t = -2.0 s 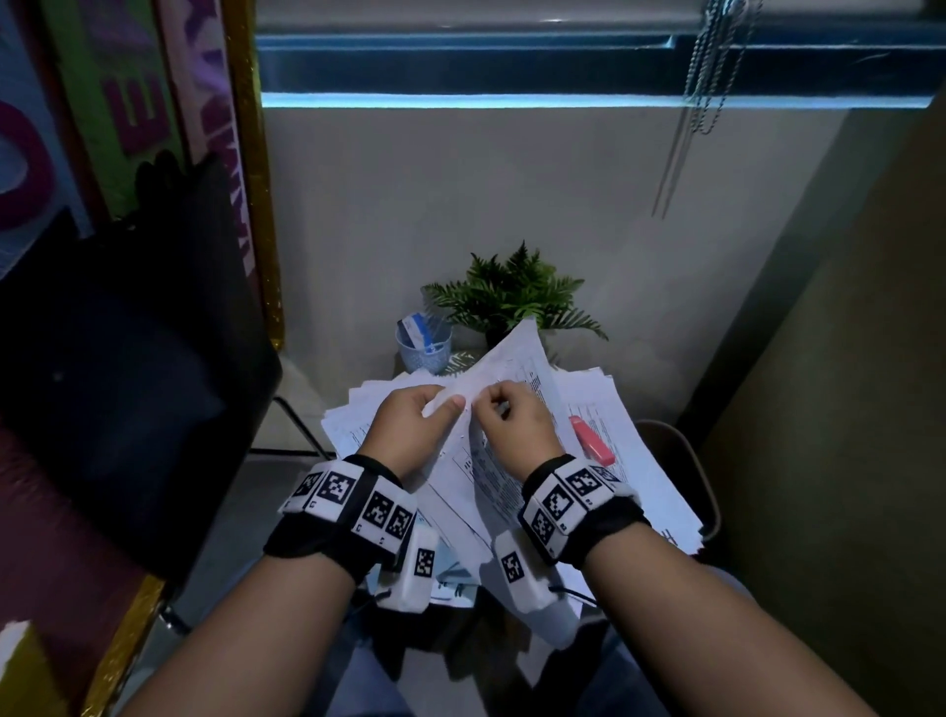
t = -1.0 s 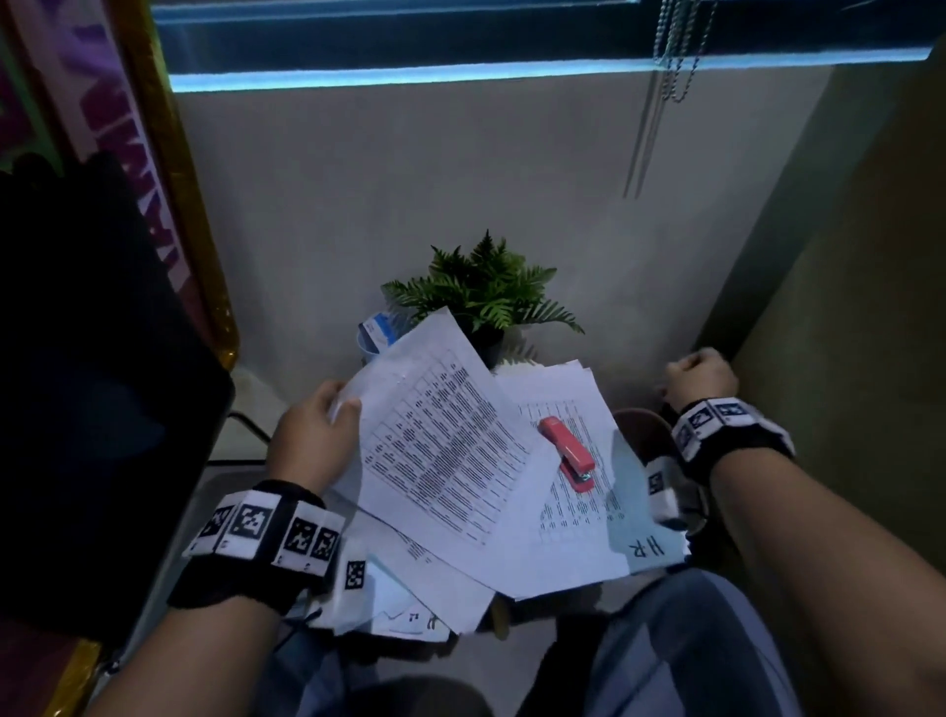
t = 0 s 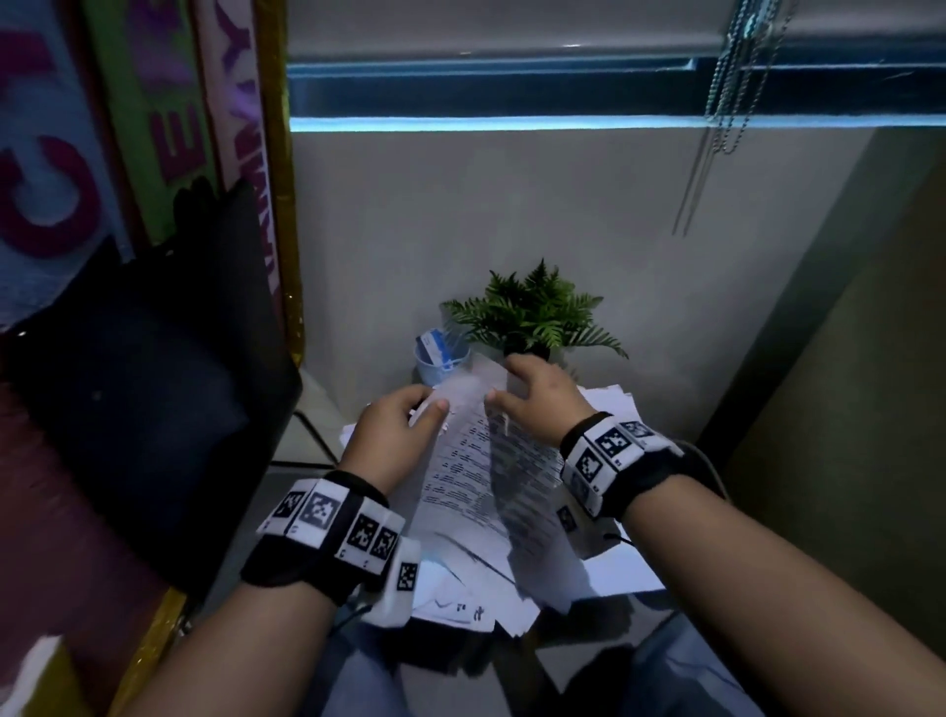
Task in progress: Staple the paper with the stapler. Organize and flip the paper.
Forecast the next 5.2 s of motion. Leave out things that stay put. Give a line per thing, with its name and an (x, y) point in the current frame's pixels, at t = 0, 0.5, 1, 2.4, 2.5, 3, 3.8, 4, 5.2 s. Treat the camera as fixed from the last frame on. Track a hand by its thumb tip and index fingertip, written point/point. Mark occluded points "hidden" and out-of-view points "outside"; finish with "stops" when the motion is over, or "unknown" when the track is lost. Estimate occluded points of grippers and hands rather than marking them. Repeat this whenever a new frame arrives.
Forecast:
set of printed sheets: (485, 473) (483, 468) (481, 476) (499, 438) (497, 439) (478, 420) (482, 419) (482, 421) (477, 441)
left hand: (442, 398)/(442, 412) (448, 405)/(456, 403) (453, 405)/(461, 415) (468, 351)/(447, 373) (476, 347)/(446, 366) (408, 356)/(390, 341) (430, 409)/(407, 388) (416, 393)/(414, 378) (380, 456)/(363, 435)
right hand: (487, 390)/(498, 361) (460, 406)/(466, 418) (476, 405)/(477, 418) (557, 379)/(556, 343) (516, 383)/(521, 327) (536, 354)/(547, 329) (533, 389)/(547, 375) (553, 359)/(617, 309) (578, 434)/(583, 435)

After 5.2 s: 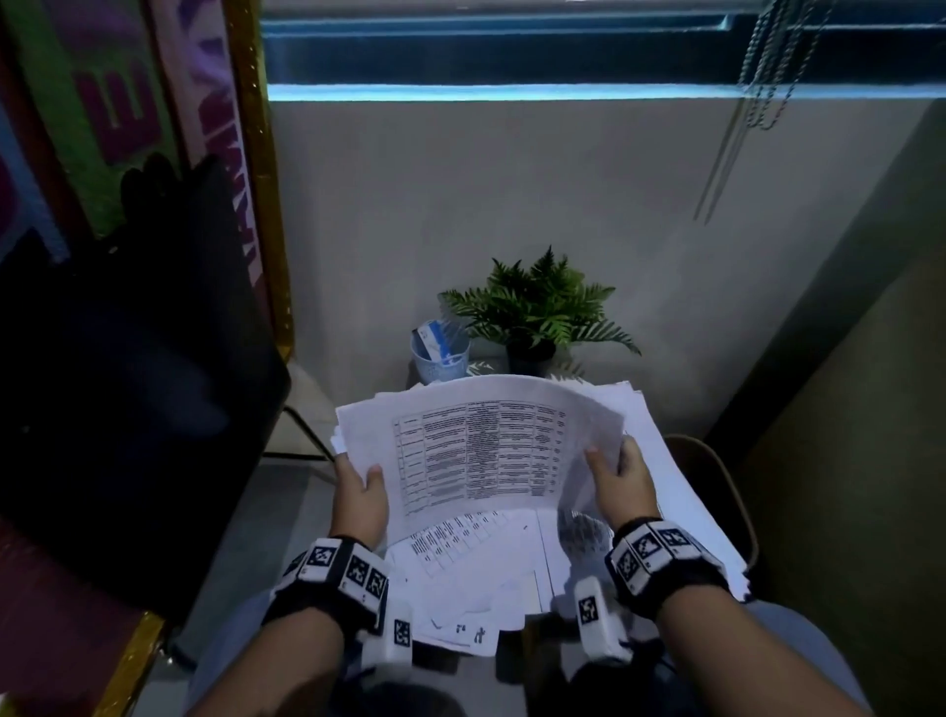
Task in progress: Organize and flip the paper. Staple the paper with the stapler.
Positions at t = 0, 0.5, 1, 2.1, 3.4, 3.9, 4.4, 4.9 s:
red stapler: (623, 462) (623, 462) (623, 462) (602, 457) (598, 400) (590, 401) (591, 397) (675, 360)
set of printed sheets: (479, 451) (481, 498) (481, 505) (459, 499) (459, 553) (464, 554) (465, 549) (482, 481)
left hand: (373, 466)/(354, 442) (407, 436)/(376, 389) (504, 410)/(522, 387) (493, 416)/(508, 402) (528, 445)/(548, 426) (519, 439)/(527, 427) (528, 446)/(530, 418) (443, 398)/(438, 393)
right hand: (590, 445)/(595, 445) (569, 454)/(566, 459) (557, 438)/(557, 426) (594, 434)/(600, 454) (591, 354)/(617, 339) (594, 355)/(590, 356) (590, 347)/(588, 360) (704, 318)/(675, 337)

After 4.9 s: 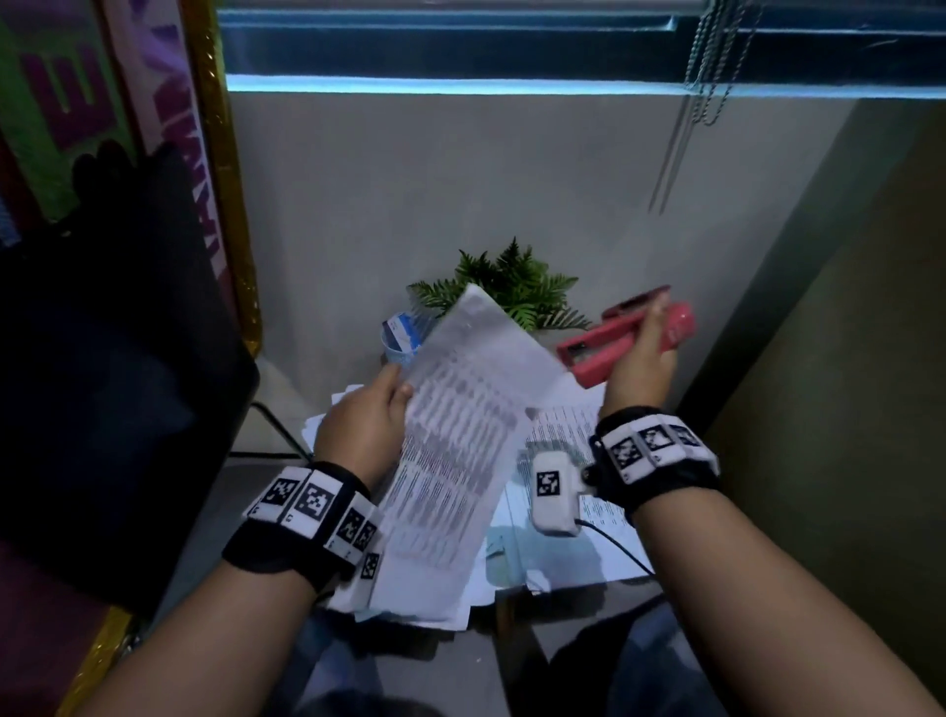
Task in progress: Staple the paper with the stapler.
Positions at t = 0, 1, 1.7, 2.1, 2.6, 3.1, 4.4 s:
red stapler: (625, 339) (609, 458) (529, 438) (515, 411) (565, 446) (507, 455) (487, 427)
set of printed sheets: (448, 458) (548, 419) stops
set of printed sheets marked HR: hidden (410, 476) (403, 460) (420, 393) (482, 512) (479, 539) (485, 533)
left hand: (409, 381)/(405, 377) (389, 471)/(332, 479) (346, 435)/(343, 438) (356, 397)/(359, 388) (420, 481)/(391, 446) (452, 486)/(447, 450) (471, 486)/(472, 431)
right hand: (650, 298)/(625, 317) (595, 423)/(605, 449) (519, 404)/(526, 419) (506, 366)/(495, 389) (540, 403)/(548, 434) (493, 466)/(517, 449) (487, 436)/(500, 423)

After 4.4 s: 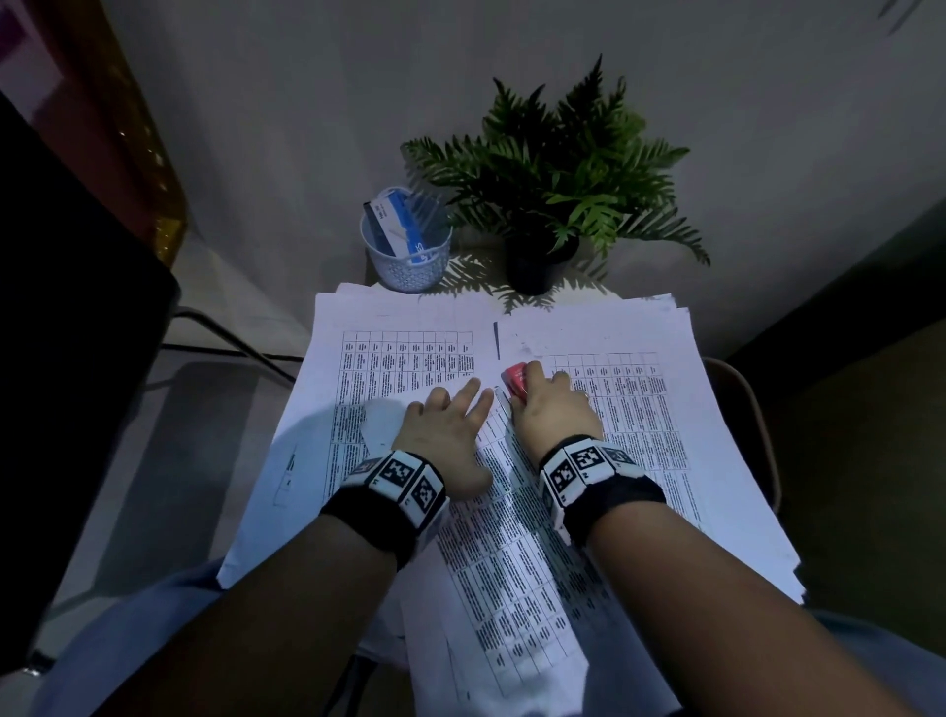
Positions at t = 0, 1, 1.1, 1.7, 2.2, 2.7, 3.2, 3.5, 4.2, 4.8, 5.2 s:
red stapler: (519, 392) (524, 391) (523, 391) (489, 412) (478, 411) (480, 407) (495, 418) (602, 422) (668, 423) stops
set of printed sheets marked HR: (503, 532) (508, 530) (509, 534) (493, 539) (487, 544) (489, 538) (494, 537) (516, 526) (498, 538) (506, 597) (531, 584)
left hand: (487, 466)/(492, 383) (488, 467)/(496, 385) (472, 457)/(489, 389) (413, 456)/(450, 404) (414, 455)/(455, 406) (417, 453)/(458, 402) (426, 446)/(461, 408) (457, 442)/(437, 380) (443, 450)/(450, 407) (480, 438)/(463, 478) (498, 416)/(487, 446)
right hand: (514, 393)/(532, 373) (518, 386)/(534, 370) (515, 388)/(533, 370) (485, 416)/(503, 392) (474, 410)/(492, 388) (471, 404)/(493, 388) (485, 415)/(504, 398) (589, 418)/(615, 396) (530, 389)/(529, 398) (527, 413)/(535, 431) (548, 396)/(552, 401)

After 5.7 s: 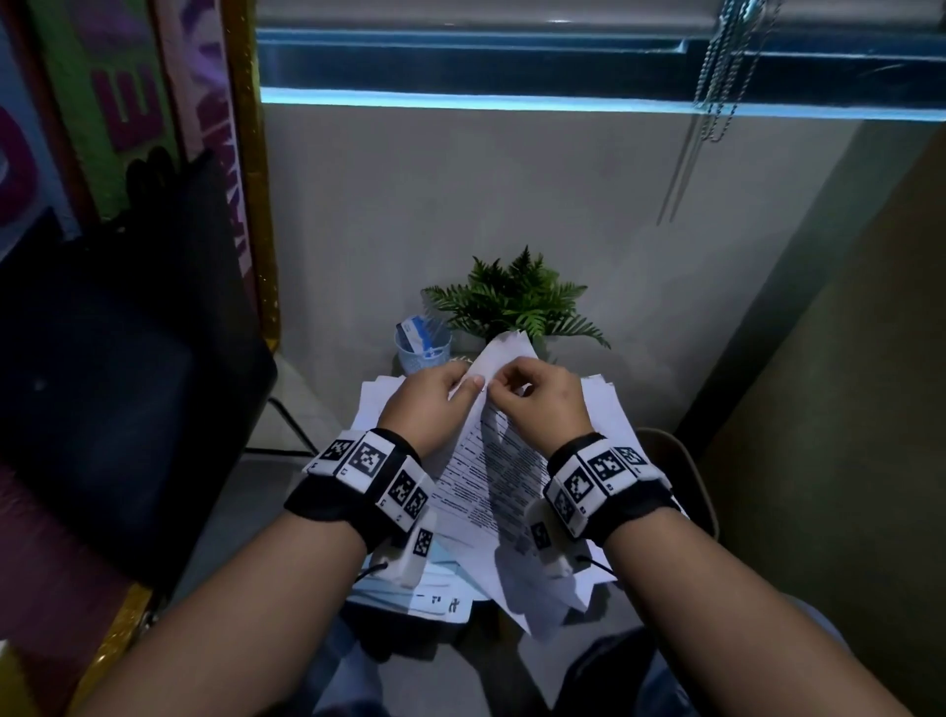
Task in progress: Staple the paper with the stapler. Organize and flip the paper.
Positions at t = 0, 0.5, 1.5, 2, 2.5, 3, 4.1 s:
set of printed sheets marked HR: (495, 473) (511, 470) (520, 444) (514, 455) (502, 477) (495, 459) (487, 393)
left hand: (478, 373)/(479, 388) (461, 374)/(462, 385) (457, 373)/(468, 386) (462, 412)/(473, 410) (465, 411)/(477, 411) (429, 391)/(428, 387) (400, 316)/(348, 275)
right hand: (492, 383)/(493, 389) (611, 371)/(609, 381) (462, 429)/(476, 438) (476, 422)/(484, 430) (479, 405)/(479, 414) (640, 386)/(649, 390) (557, 341)/(551, 329)

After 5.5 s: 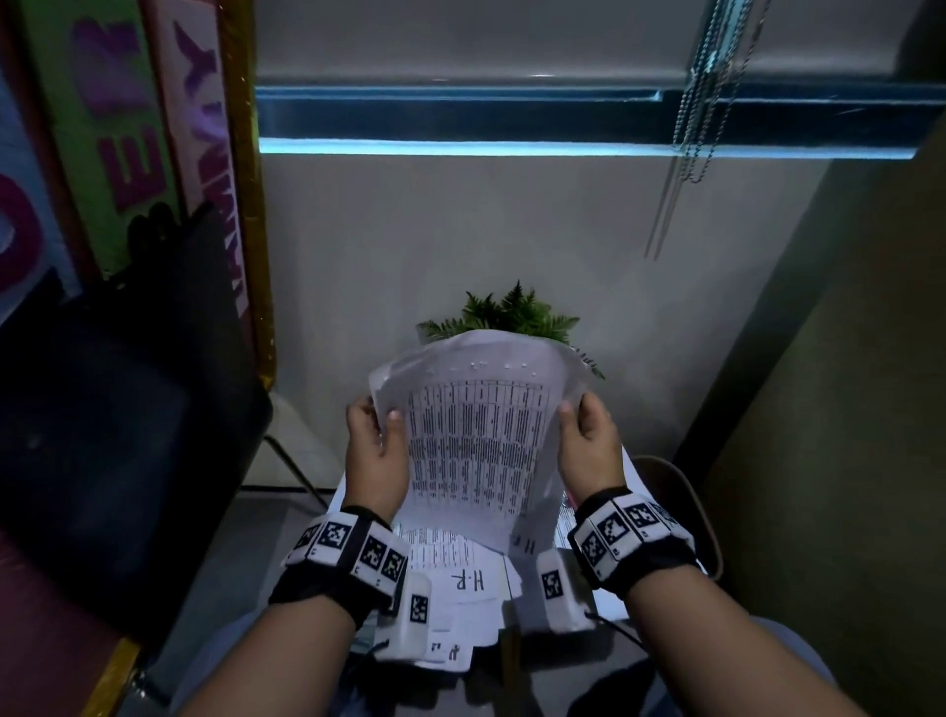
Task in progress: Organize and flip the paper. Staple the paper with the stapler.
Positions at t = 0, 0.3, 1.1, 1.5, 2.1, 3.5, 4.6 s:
red stapler: (584, 477) (584, 477) (584, 477) hidden hidden hidden (615, 392)
set of printed sheets marked HR: (476, 441) (472, 434) (454, 423) (466, 455) (468, 466) (485, 518) (459, 512)
left hand: (394, 410)/(385, 401) (391, 393)/(380, 390) (394, 410)/(351, 360) (366, 458)/(311, 428) (367, 467)/(361, 466) (499, 434)/(511, 418) (483, 432)/(497, 412)
right hand: (556, 399)/(551, 414) (556, 381)/(546, 357) (551, 370)/(548, 351) (554, 438)/(566, 428) (566, 445)/(569, 453) (537, 462)/(533, 463) (593, 367)/(638, 372)

